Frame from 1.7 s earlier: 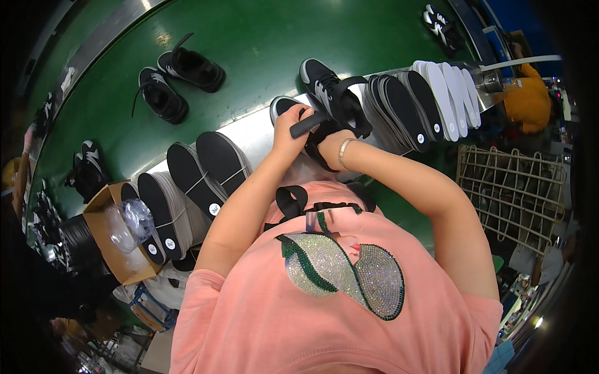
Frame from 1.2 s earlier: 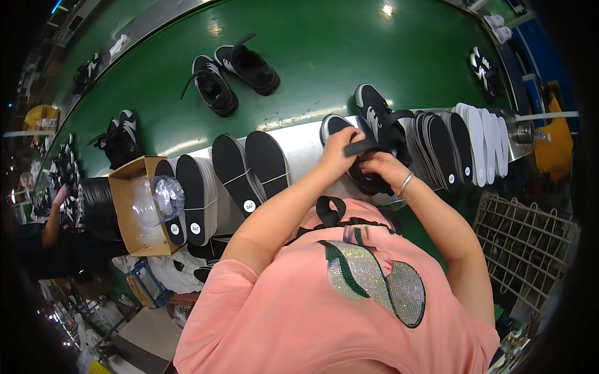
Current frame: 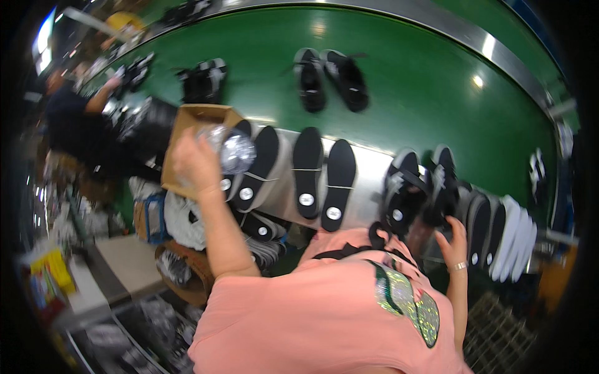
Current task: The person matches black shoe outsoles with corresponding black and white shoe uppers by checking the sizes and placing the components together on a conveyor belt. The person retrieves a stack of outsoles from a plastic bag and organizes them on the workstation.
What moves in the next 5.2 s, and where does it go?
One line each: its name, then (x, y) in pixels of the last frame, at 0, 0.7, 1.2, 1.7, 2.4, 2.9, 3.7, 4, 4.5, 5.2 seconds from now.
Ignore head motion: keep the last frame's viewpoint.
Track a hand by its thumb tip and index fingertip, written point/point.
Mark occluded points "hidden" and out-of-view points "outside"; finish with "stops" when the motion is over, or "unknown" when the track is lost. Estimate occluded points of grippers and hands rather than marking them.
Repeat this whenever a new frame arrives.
black sneaker with grey trim: (402, 192) (391, 179) (388, 172) stops
black sneaker with grey trim: (442, 185) (442, 185) (442, 185) (435, 198) (431, 206) (425, 200) (427, 204) (426, 207) (427, 206) (424, 202)
single black insole: (496, 229) (496, 229) (499, 223) (456, 254) (437, 221) (434, 218) (430, 215) (429, 216) (428, 219) hidden
left hand: (202, 135)/(196, 128) (388, 226)/(388, 210) (426, 209)/(430, 184) (438, 186)/(433, 173) (437, 191)/(433, 185) (434, 190)/(432, 184) (434, 191)/(431, 185) (435, 195)/(433, 187) (433, 189)/(430, 177) (209, 138)/(199, 131)
right hand: (440, 233)/(448, 220) (458, 233)/(467, 223) (492, 235)/(503, 235) (453, 246)/(449, 254) (436, 247)/(444, 242) (426, 226)/(425, 222) (427, 244)/(428, 238) (426, 215)/(423, 214) (447, 216)/(443, 219) (426, 240)/(432, 224)

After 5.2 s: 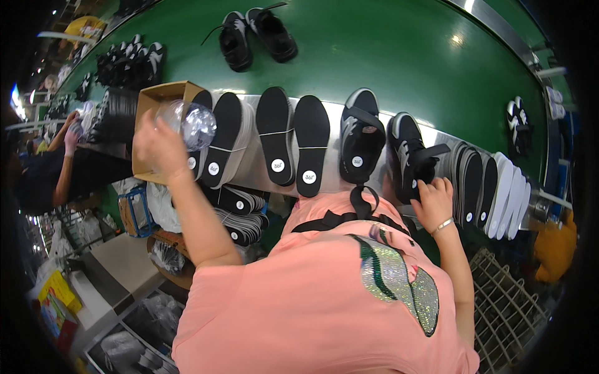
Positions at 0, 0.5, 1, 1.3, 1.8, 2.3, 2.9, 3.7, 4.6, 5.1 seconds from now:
black sneaker with grey trim: (361, 137) (361, 137) (363, 124) (353, 118) (337, 125) (346, 116) (366, 154) hidden hidden hidden
black sneaker with grey trim: (410, 159) (405, 157) (386, 149) (375, 148) (363, 152) (374, 143) (386, 155) hidden hidden hidden
pair of black and white sneakers: (518, 125) (518, 125) (518, 125) (525, 125) (511, 124) (452, 114) (418, 158) hidden hidden hidden
left hand: (165, 115)/(154, 108) (321, 172)/(323, 154) (370, 171)/(360, 136) (359, 163)/(347, 132) (344, 170)/(333, 145) (356, 148)/(343, 121) (352, 206)/(360, 197) (375, 239)/(373, 238) (423, 184)/(418, 173) (411, 183)/(406, 180)
right hand: (415, 200)/(421, 183) (400, 203)/(405, 192) (443, 148)/(444, 140) (512, 137)/(514, 136) (516, 140)/(516, 136) (472, 143)/(472, 141) (378, 270)/(380, 270) (380, 262)/(378, 258) (427, 197)/(424, 198) (405, 199)/(409, 198)

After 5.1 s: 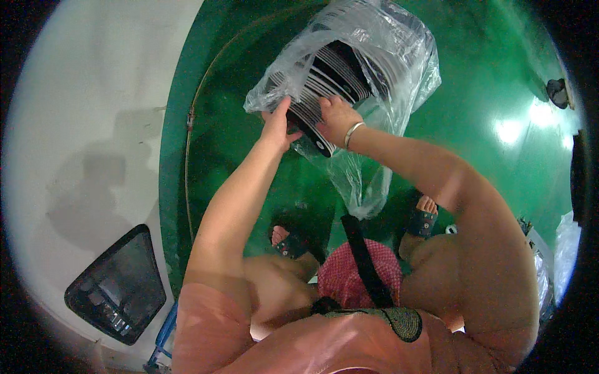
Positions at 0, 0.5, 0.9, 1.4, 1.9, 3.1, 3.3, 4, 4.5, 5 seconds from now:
clear plastic bag of insoles: (351, 79) (351, 73) (347, 67) (343, 69) (347, 68) (353, 72) (348, 64) (383, 65) (358, 73) (357, 65)
stack of black insoles: (309, 117) (313, 116) (301, 106) (298, 99) (293, 99) (325, 120) (334, 130) (313, 96) (262, 186) (299, 173)
left hand: (287, 99)/(288, 102) (296, 93)/(284, 88) (285, 103)/(279, 95) (277, 103)/(259, 103) (286, 108)/(259, 106) (252, 107)/(255, 107) (243, 101)/(246, 99) (302, 89)/(309, 70) (260, 177)/(261, 174) (298, 150)/(282, 151)
right hand: (322, 124)/(324, 107) (318, 112)/(326, 85) (321, 117)/(323, 82) (319, 120)/(318, 81) (318, 111)/(320, 80) (360, 147)/(348, 112) (386, 163)/(356, 125) (341, 125)/(353, 74) (358, 134)/(357, 127) (373, 80)/(383, 42)

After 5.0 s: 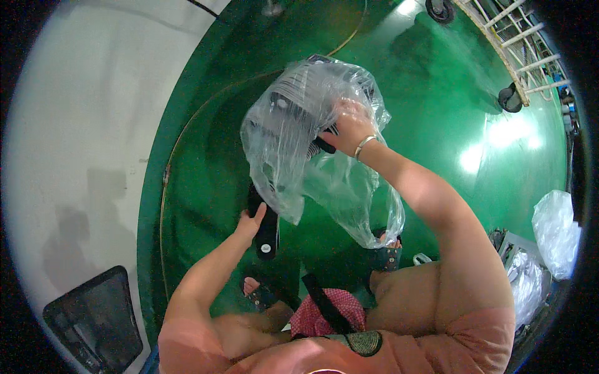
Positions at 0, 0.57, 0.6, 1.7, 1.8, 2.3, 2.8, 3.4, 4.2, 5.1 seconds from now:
clear plastic bag of insoles: (314, 122) (319, 113) (321, 114) (302, 129) (302, 129) (302, 129) (316, 130) (294, 123) (281, 141) (280, 141)
stack of black insoles: (318, 142) (304, 141) (302, 142) (191, 195) (210, 218) (242, 223) (226, 205) (226, 205) (226, 205) (234, 217)
stack of black insoles: hidden hidden hidden hidden hidden hidden (338, 127) (321, 121) (325, 132) (266, 213)
left hand: (263, 204)/(248, 206) (273, 135)/(268, 131) (266, 129)/(262, 124) (193, 203)/(189, 177) (205, 213)/(204, 198) (236, 212)/(221, 206) (282, 202)/(260, 163) (132, 189)/(155, 128) (222, 183)/(189, 135) (230, 213)/(214, 211)
right hand: (328, 133)/(336, 98) (327, 136)/(327, 110) (326, 136)/(325, 110) (277, 199)/(275, 185) (279, 235)/(281, 233) (306, 200)/(311, 204) (343, 99)/(343, 88) (341, 111)/(332, 97) (337, 128)/(335, 115) (268, 215)/(292, 210)

